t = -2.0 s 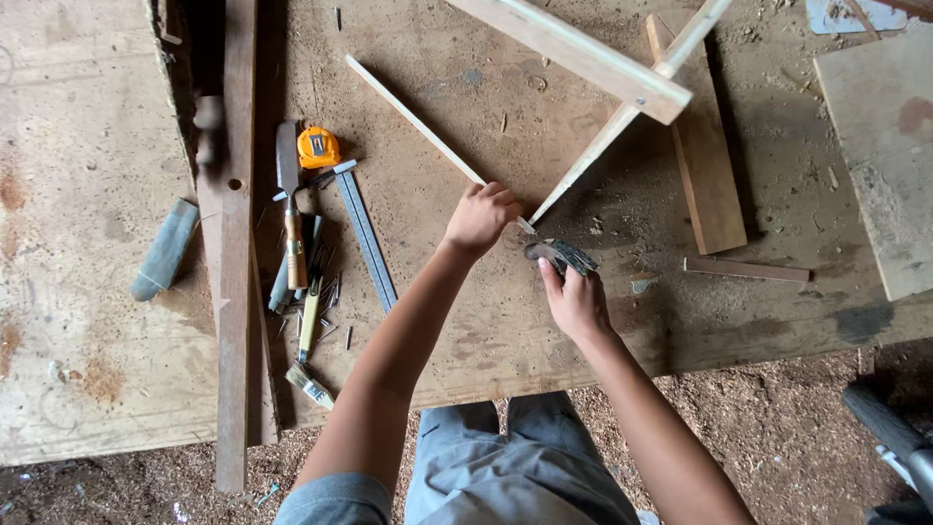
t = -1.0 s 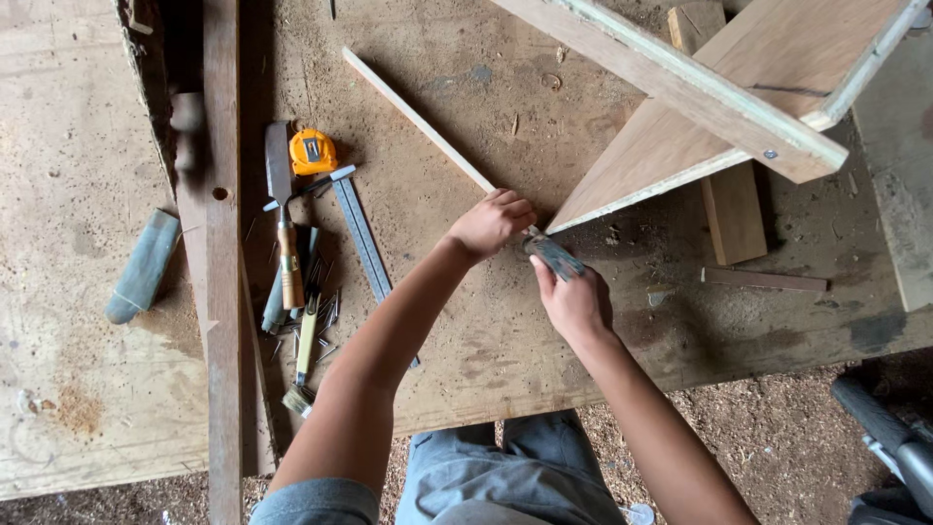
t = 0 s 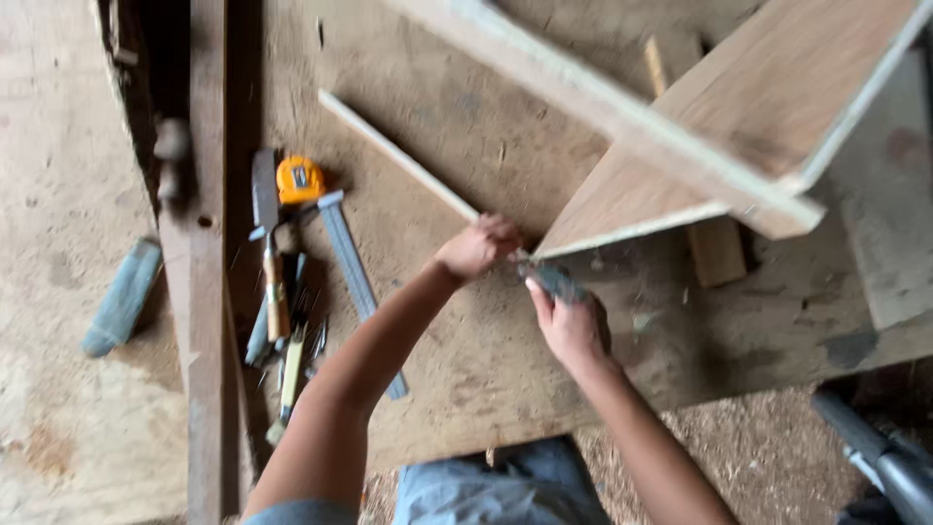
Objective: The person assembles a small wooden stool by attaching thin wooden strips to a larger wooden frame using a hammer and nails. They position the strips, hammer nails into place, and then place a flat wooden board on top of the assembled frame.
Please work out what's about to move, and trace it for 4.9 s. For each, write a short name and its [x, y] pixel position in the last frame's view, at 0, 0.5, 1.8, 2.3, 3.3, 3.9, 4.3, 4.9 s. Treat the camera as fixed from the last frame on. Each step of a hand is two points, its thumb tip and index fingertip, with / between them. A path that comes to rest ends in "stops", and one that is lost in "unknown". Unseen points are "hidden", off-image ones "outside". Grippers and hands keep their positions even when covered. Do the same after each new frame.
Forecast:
claw hammer with black handle: [566, 290] [569, 300] [570, 300] [585, 294] [570, 300] [569, 277] [604, 337] [607, 313]
thin wooden strip: [420, 175] [420, 182] [415, 190] [422, 180] [414, 190] [416, 178] [420, 189] [422, 204]
right hand: [536, 280]/[543, 274] [534, 285]/[541, 281] [542, 286]/[549, 285] [546, 282]/[551, 285] [539, 286]/[548, 287] [539, 274]/[544, 288] [580, 274]/[581, 273] [590, 267]/[611, 256]

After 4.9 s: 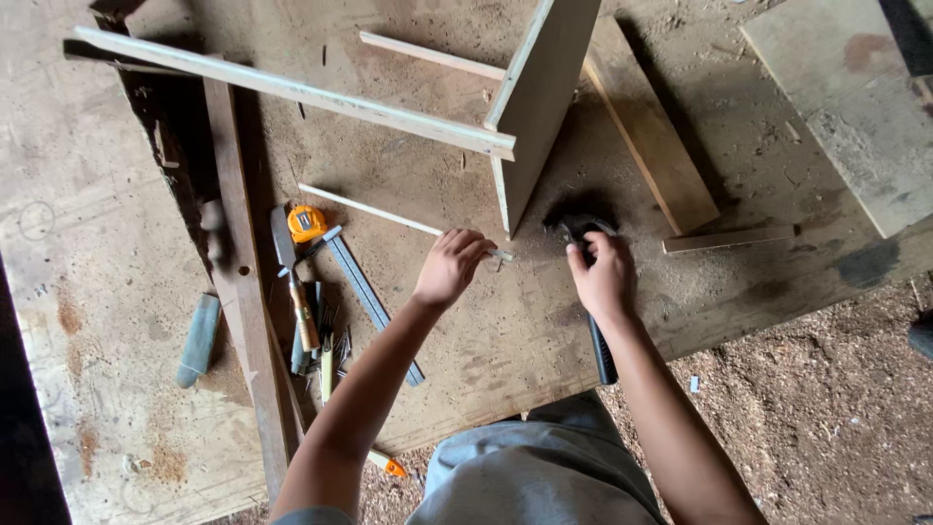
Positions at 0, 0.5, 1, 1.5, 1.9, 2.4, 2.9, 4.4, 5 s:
claw hammer with black handle: [593, 292] [628, 386] [628, 386] [628, 386] [572, 246] [704, 266] [715, 238] [703, 225] [711, 260]
thin wooden strip: [407, 222] [525, 285] [504, 348] [516, 256] [496, 270] [595, 209] [571, 246] [588, 230] [621, 218]
left hand: [491, 253]/[493, 244] [518, 276]/[514, 266] [500, 335]/[495, 319] [524, 271]/[500, 267] [556, 237]/[540, 227] [627, 190]/[613, 191] [622, 200]/[603, 198] [619, 197]/[600, 200] [657, 212]/[627, 215]
right hand: [569, 253]/[587, 241] [527, 305]/[537, 275] [496, 372]/[509, 351] [565, 252]/[569, 233] [547, 236]/[574, 232] [673, 241]/[680, 248] [693, 199]/[684, 209] [685, 188]/[677, 205] [690, 212]/[695, 219]

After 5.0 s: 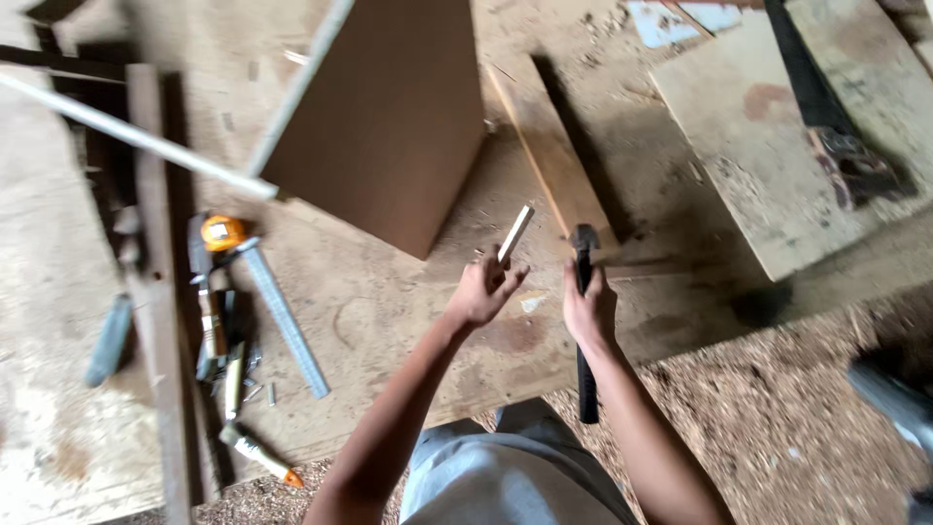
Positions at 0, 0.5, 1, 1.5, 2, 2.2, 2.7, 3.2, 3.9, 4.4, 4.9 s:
claw hammer with black handle: [586, 314] [484, 372] stops
thin wooden strip: [491, 273] [427, 293] [433, 263] [454, 262] [447, 185] [410, 183] [395, 169] [401, 155] [174, 331] [211, 346] [172, 362]
plywood stool frame with legs: [386, 117] [386, 117] [386, 117] [426, 90] [361, 89] [349, 128] [368, 150] [325, 258] stops
left hand: [522, 269]/[500, 268] [461, 339]/[431, 320] [313, 345]/[301, 306] [393, 271]/[355, 236] [363, 206]/[351, 197] [353, 153]/[354, 167] [369, 134]/[366, 144] [282, 234]/[310, 218] [181, 347]/[207, 334] [244, 353]/[206, 347] [356, 318]/[320, 339]
right hand: [567, 264]/[579, 269] [466, 302]/[457, 279] [391, 282]/[396, 286] [399, 275]/[410, 272] [396, 212]/[435, 188] [373, 237]/[387, 196] [350, 203]/[382, 209] [371, 172]/[376, 183] [263, 348]/[292, 349] [393, 310]/[391, 297] [372, 314]/[363, 311]

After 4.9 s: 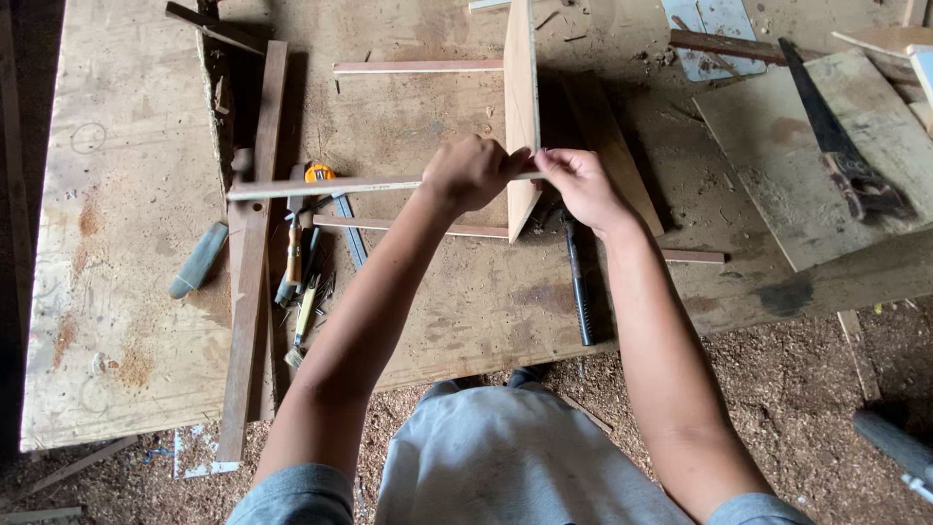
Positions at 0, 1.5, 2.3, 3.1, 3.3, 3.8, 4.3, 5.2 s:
left hand: [531, 160]/[489, 188] [512, 167]/[479, 197] [513, 167]/[484, 196] [513, 169]/[484, 198] stops
right hand: [539, 161]/[527, 165] [539, 174]/[534, 173] [542, 175]/[536, 172] [538, 179]/[534, 173] [539, 179]/[535, 175] [540, 181]/[537, 177] [575, 202]/[579, 205] [569, 233]/[580, 238]

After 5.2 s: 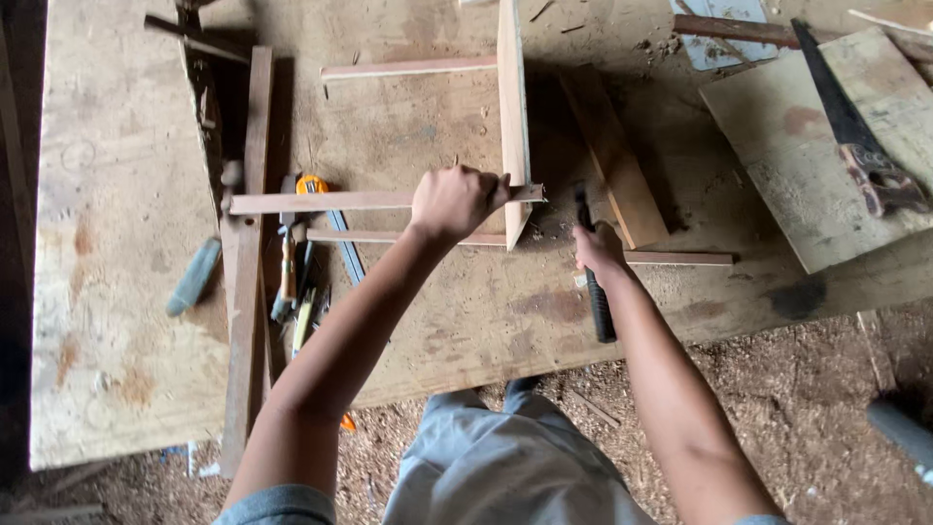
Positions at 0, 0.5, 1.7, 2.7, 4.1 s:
claw hammer with black handle: [592, 262] [618, 275] [587, 293] [598, 275] [595, 272]
thin wooden strip: [386, 200] [383, 204] [372, 204] [379, 224] [371, 221]
left hand: [512, 187]/[475, 213] [514, 191]/[478, 213] [511, 194]/[476, 211] [509, 205]/[493, 204] [508, 216]/[477, 219]
right hand: [573, 236]/[585, 240] [593, 217]/[599, 230] [567, 208]/[581, 219] [576, 210]/[589, 214] [573, 215]/[586, 220]

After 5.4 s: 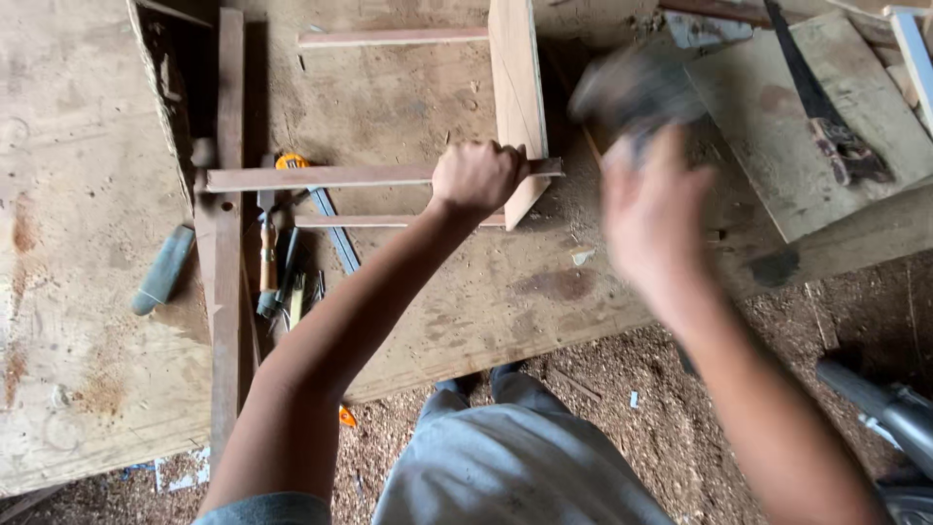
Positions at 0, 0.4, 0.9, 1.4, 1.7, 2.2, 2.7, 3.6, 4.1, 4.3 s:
claw hammer with black handle: [656, 197] [607, 222] [664, 201] [649, 233] [631, 240] [602, 231] [606, 236] [562, 224] [651, 270] [651, 270]
thin wooden strip: [383, 175] [377, 173] [384, 173] [379, 188] [373, 186] [373, 175] [372, 168] [337, 180] stops
left hand: [529, 160]/[493, 176] [529, 165]/[494, 175] [526, 165]/[491, 176] [523, 162]/[491, 168] [522, 164]/[493, 168] [521, 160]/[486, 173] [522, 158]/[481, 178] [569, 214]/[553, 208] [583, 146]/[620, 155] [641, 134]/[652, 115]
right hand: [609, 162]/[623, 164] [584, 178]/[600, 179] [600, 170]/[616, 171] [591, 169]/[619, 159] [586, 172]/[613, 166] [584, 175]/[603, 169] [573, 208]/[587, 204] [559, 190]/[557, 193] [610, 226]/[606, 184] [704, 122]/[659, 86]

